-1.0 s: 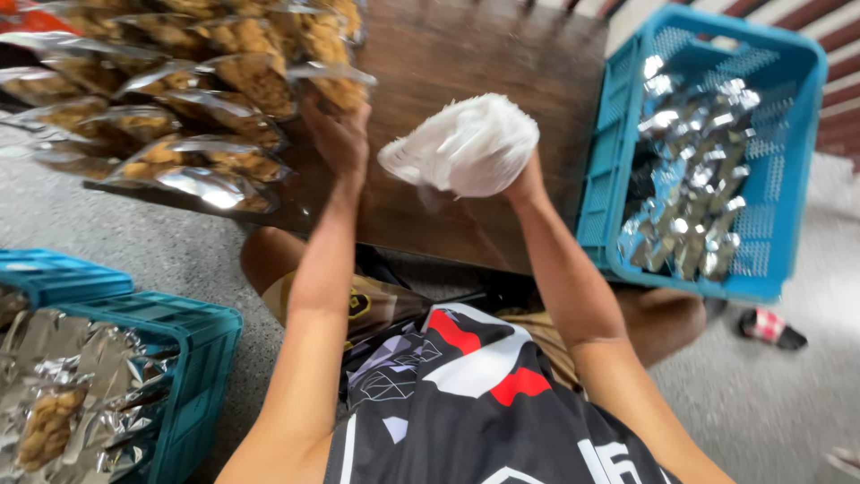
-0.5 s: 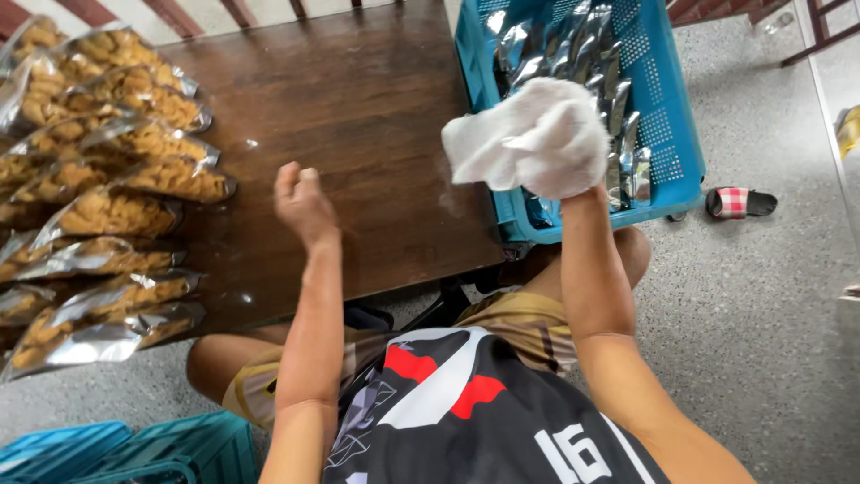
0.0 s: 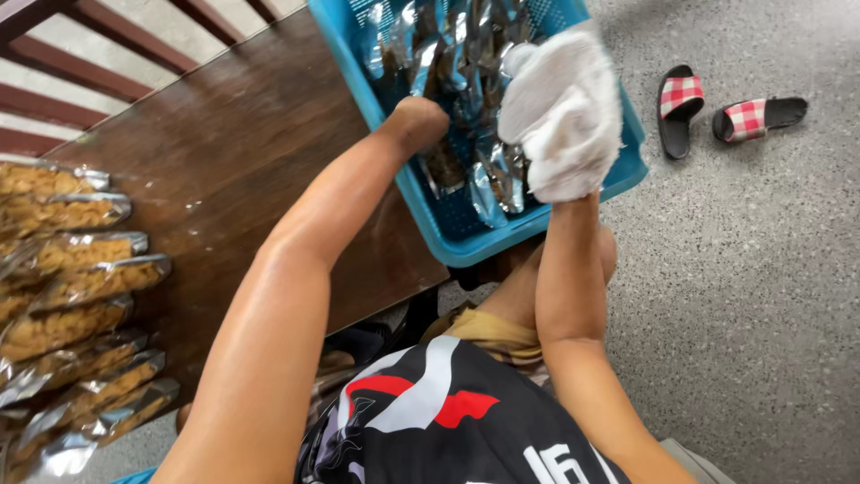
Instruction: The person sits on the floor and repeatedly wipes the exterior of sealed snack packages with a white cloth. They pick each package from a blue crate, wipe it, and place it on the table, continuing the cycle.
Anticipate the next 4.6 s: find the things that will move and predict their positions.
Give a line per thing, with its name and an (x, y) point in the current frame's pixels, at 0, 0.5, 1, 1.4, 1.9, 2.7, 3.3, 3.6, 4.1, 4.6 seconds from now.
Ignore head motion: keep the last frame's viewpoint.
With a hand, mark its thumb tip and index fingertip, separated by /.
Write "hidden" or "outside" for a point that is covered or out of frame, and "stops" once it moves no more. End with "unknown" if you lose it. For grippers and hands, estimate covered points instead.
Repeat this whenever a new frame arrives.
white cloth: (564, 114) (595, 118) (417, 154) (295, 205) (259, 255) (296, 298) (288, 281) (317, 274) (318, 277) (320, 282)
foil snack pouch: (423, 74) (464, 49) (369, 141) (163, 267) (121, 342) (145, 387) (198, 372) (201, 331) (196, 331) (214, 335)
left hand: (428, 132)/(431, 134) (455, 106)/(456, 96) (383, 157)/(377, 148) (254, 242)/(255, 224) (225, 295)/(221, 266) (242, 328)/(190, 321) (292, 312)/(247, 303) (281, 289)/(216, 270) (260, 264)/(264, 271) (262, 260)/(266, 267)
right hand: (562, 80)/(564, 56) (577, 78)/(580, 55) (377, 173)/(376, 143) (256, 262)/(245, 237) (242, 291)/(230, 266) (270, 313)/(255, 293) (280, 298)/(258, 278) (300, 284)/(283, 261) (298, 291)/(284, 263) (297, 288)/(287, 271)

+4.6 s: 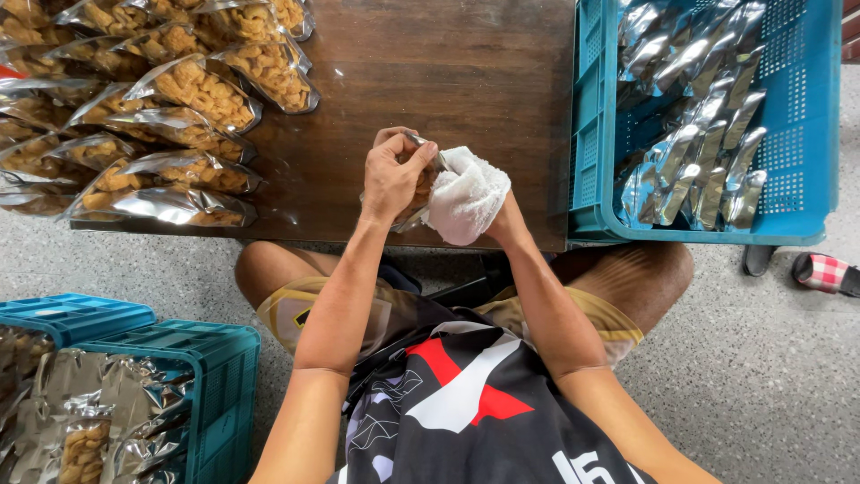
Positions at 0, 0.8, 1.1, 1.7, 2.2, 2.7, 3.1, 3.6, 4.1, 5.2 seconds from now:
white cloth: (468, 195) (466, 197) (455, 190) (390, 168) hidden hidden hidden hidden hidden hidden
foil snack pouch: (421, 175) (388, 191) (371, 199) (330, 156) (258, 107) (280, 104) stops
foil snack pouch: hidden hidden hidden hidden hidden hidden (610, 203) (632, 184) (630, 71) (417, 115)
left hand: (435, 147)/(429, 157) (440, 165)/(433, 168) (433, 165)/(426, 170) (369, 162)/(322, 146) (300, 132)/(249, 141) (550, 127)/(563, 118) (619, 164)/(619, 168) (617, 164)/(615, 163) (590, 140)/(583, 142) (418, 154)/(424, 160)
right hand: (447, 189)/(444, 170) (452, 204)/(453, 177) (442, 192)/(447, 168) (376, 182)/(372, 143) unknown

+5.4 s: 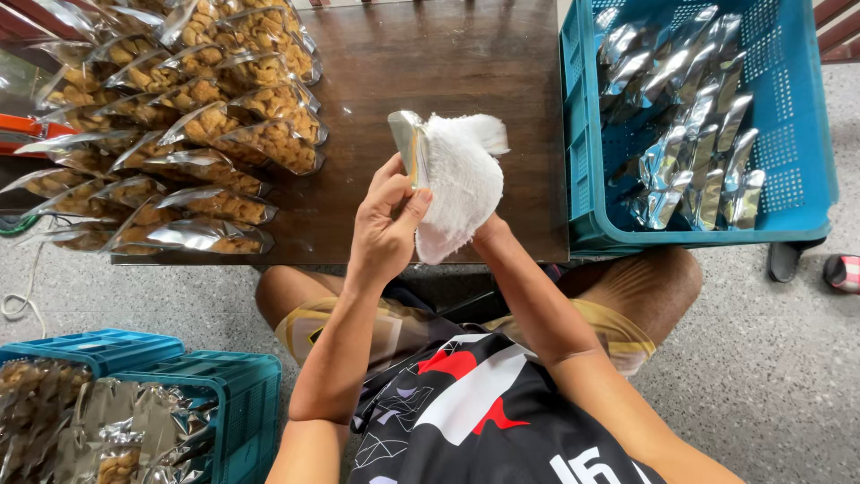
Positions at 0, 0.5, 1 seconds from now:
left hand: (426, 194)/(421, 205) (407, 182)/(413, 192) (429, 200)/(425, 214)

